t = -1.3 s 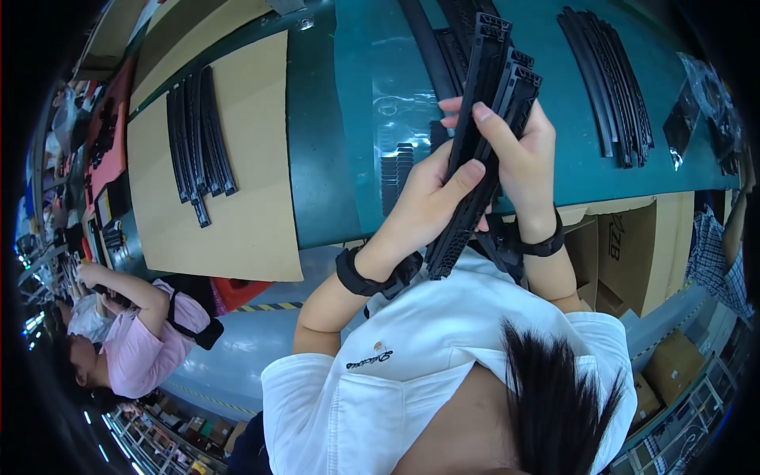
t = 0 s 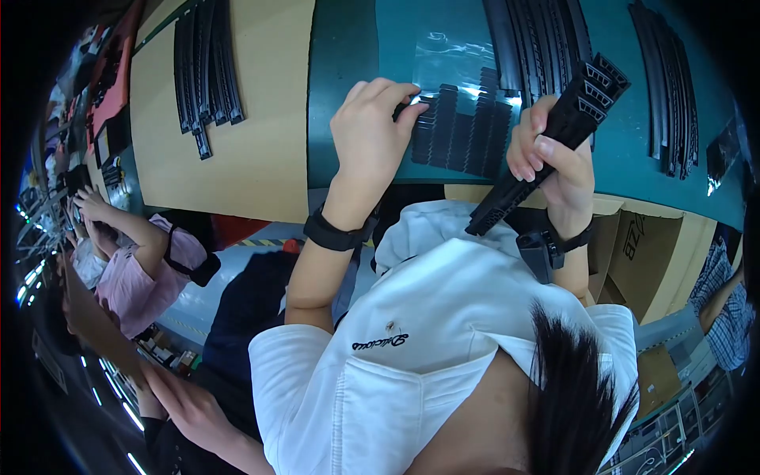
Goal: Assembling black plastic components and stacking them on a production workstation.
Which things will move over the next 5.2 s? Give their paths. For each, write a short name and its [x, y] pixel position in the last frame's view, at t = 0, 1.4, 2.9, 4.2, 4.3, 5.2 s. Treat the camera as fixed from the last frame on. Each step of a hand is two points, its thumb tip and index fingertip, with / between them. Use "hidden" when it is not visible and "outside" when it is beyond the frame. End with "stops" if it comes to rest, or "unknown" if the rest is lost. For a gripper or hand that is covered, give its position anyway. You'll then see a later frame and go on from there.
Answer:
bundle of long black plastic strips: [549, 145] [514, 141] [579, 151] [573, 159] stops
small black adhesive pad: [422, 99] [439, 117] hidden hidden hidden hidden
left hand: [419, 107]/[413, 95] [432, 115]/[432, 111] [568, 124]/[561, 126] [553, 134]/[550, 132] stops
right hand: [544, 141]/[541, 129] [494, 116]/[494, 109] [509, 172]/[522, 147] [500, 186]/[508, 141] [501, 184]/[511, 142] [502, 181]/[514, 146]

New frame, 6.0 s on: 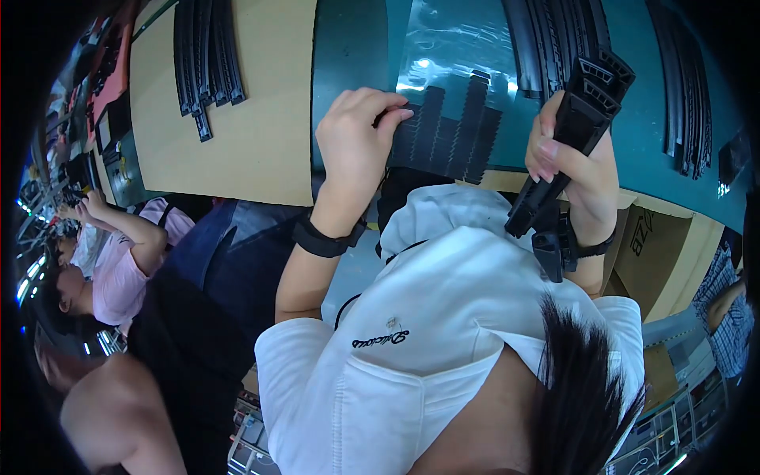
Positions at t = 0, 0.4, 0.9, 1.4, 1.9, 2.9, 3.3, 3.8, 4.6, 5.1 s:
bundle of long black plastic strips: [566, 142] [541, 164] [545, 177] [560, 191] [575, 226] [576, 229] [577, 232] [579, 233] [572, 212] [568, 233]
small black adhesive pad: [411, 109] [410, 120] [450, 144] [514, 190] hidden hidden hidden hidden hidden hidden
left hand: [403, 112]/[398, 103] [403, 120]/[395, 115] [421, 138]/[419, 136] [488, 179]/[487, 171] [563, 222]/[563, 203] [529, 208]/[528, 184] [529, 209]/[531, 189] [549, 216]/[548, 192] [552, 201]/[553, 152] [571, 241]/[587, 143]
right hand: [544, 145]/[552, 132] [512, 168]/[525, 154] [510, 183]/[523, 168] [511, 209]/[521, 195] [510, 234]/[518, 207] [511, 248]/[517, 212] [513, 248]/[519, 209] [514, 242]/[520, 201] [507, 237]/[512, 195] [505, 242]/[520, 213]

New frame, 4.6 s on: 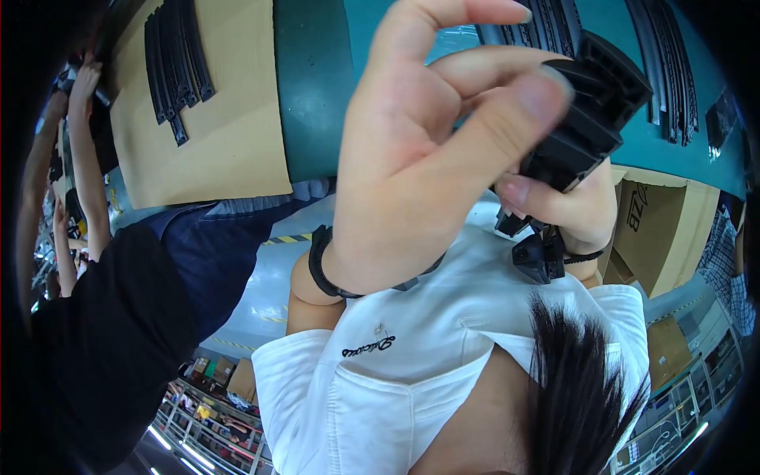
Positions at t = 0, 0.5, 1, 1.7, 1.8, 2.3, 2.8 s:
bundle of long black plastic strips: [568, 148] [568, 172] [540, 168] [549, 139] [546, 137] [538, 126] [540, 121]
left hand: [542, 130]/[531, 76] [576, 161]/[566, 57] [495, 99]/[482, 30] [403, 128]/[396, 124] [400, 130]/[394, 127] [391, 120]/[391, 117] [414, 134]/[410, 131]
right hand: [498, 196]/[496, 146] [497, 203]/[508, 167] [486, 194]/[493, 139] [516, 148]/[520, 130] [511, 150]/[514, 133] [495, 135]/[504, 118] [504, 123]/[513, 106]

